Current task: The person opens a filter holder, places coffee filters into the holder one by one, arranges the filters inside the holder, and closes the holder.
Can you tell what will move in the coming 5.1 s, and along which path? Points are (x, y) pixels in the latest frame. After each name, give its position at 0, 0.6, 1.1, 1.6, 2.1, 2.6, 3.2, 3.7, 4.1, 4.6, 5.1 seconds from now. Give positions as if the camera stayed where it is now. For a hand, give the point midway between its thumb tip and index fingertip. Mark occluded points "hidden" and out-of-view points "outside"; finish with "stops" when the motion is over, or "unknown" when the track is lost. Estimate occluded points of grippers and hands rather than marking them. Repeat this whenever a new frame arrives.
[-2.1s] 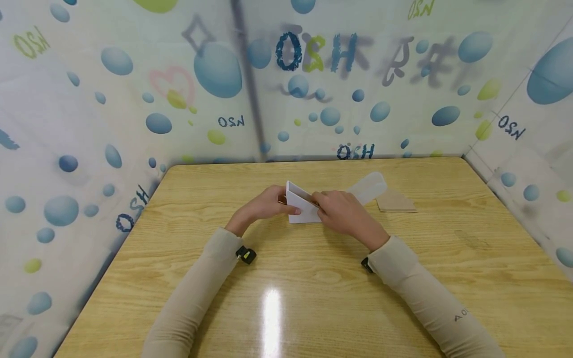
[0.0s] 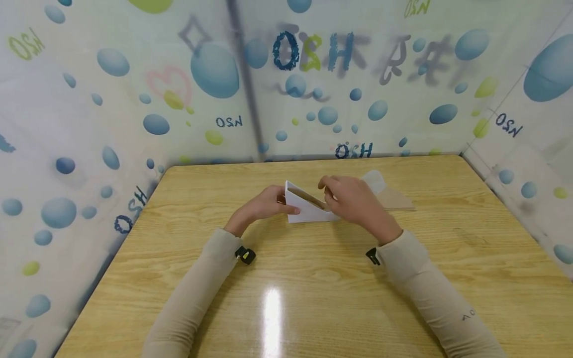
right hand: (318, 191) (333, 177) (345, 168) (372, 156) (389, 173) (391, 187) (391, 194) stops

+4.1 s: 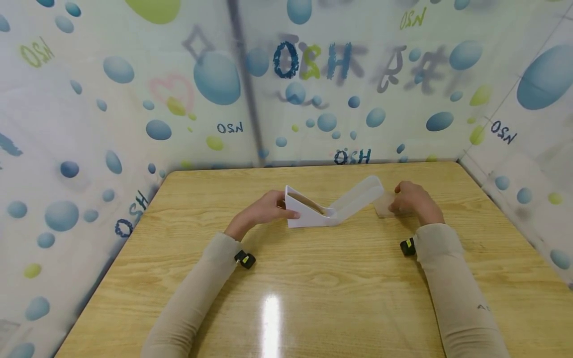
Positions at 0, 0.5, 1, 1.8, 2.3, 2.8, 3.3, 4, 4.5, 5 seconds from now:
brown paper coffee filter: (386, 207) (386, 206) (387, 204) (387, 203) (384, 202) (383, 201) (384, 199) (384, 194) (384, 188) (384, 182)
right hand: (390, 199) (390, 199) (392, 199) (394, 194) (391, 193) (390, 192) (391, 191) (391, 184) (390, 177) (389, 173)

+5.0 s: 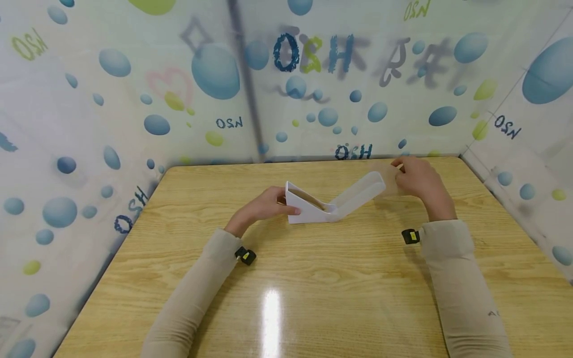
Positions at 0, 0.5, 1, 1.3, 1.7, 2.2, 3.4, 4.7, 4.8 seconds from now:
brown paper coffee filter: (389, 180) (386, 176) (383, 173) (380, 170) (376, 167) (377, 162) (360, 158) (341, 172) (340, 172)
right hand: (391, 170) (387, 167) (386, 166) (384, 165) (380, 161) (384, 156) (371, 151) (348, 164) (347, 164)

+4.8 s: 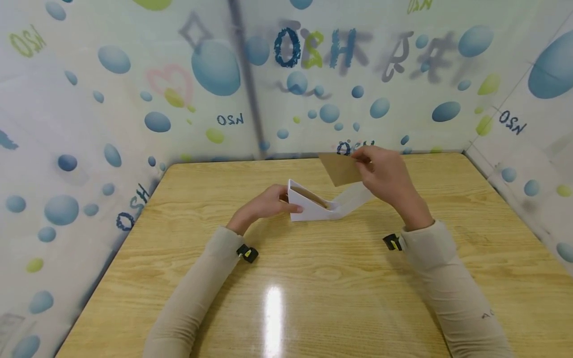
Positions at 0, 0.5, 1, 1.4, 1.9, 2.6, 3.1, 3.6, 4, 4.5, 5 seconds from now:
brown paper coffee filter: (342, 169) (340, 170) (338, 172) (337, 174) (336, 176) (333, 179) (332, 181) (328, 186) (327, 188) (324, 191) (323, 193)
right hand: (349, 161) (348, 161) (345, 163) (344, 165) (342, 166) (339, 171) (337, 172) (334, 176) (333, 179) (330, 184) (329, 187)

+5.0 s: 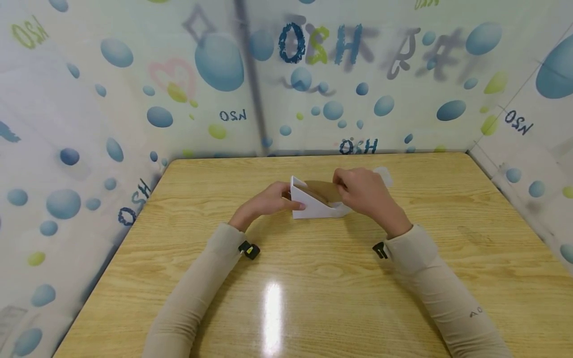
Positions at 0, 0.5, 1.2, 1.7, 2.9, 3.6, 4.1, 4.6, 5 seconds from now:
brown paper coffee filter: (326, 191) (323, 194) (321, 194) (317, 193) (313, 193) stops
right hand: (332, 186) (330, 190) (329, 192) (323, 195) (320, 188) (346, 170) (354, 166) (361, 164) (362, 168)

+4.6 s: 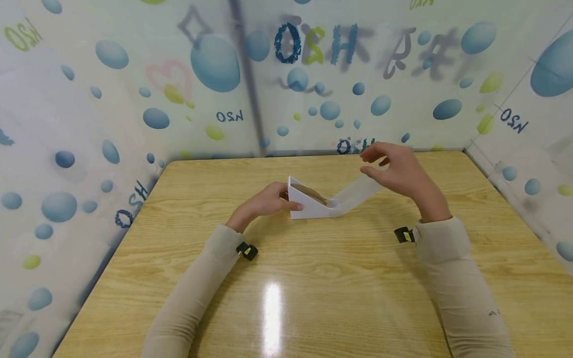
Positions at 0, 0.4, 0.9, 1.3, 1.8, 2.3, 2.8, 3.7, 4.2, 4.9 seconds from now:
right hand: (357, 164) (359, 167) (359, 173) (363, 180) (366, 182) (364, 183) (361, 181) (354, 181) (348, 182) (342, 185)

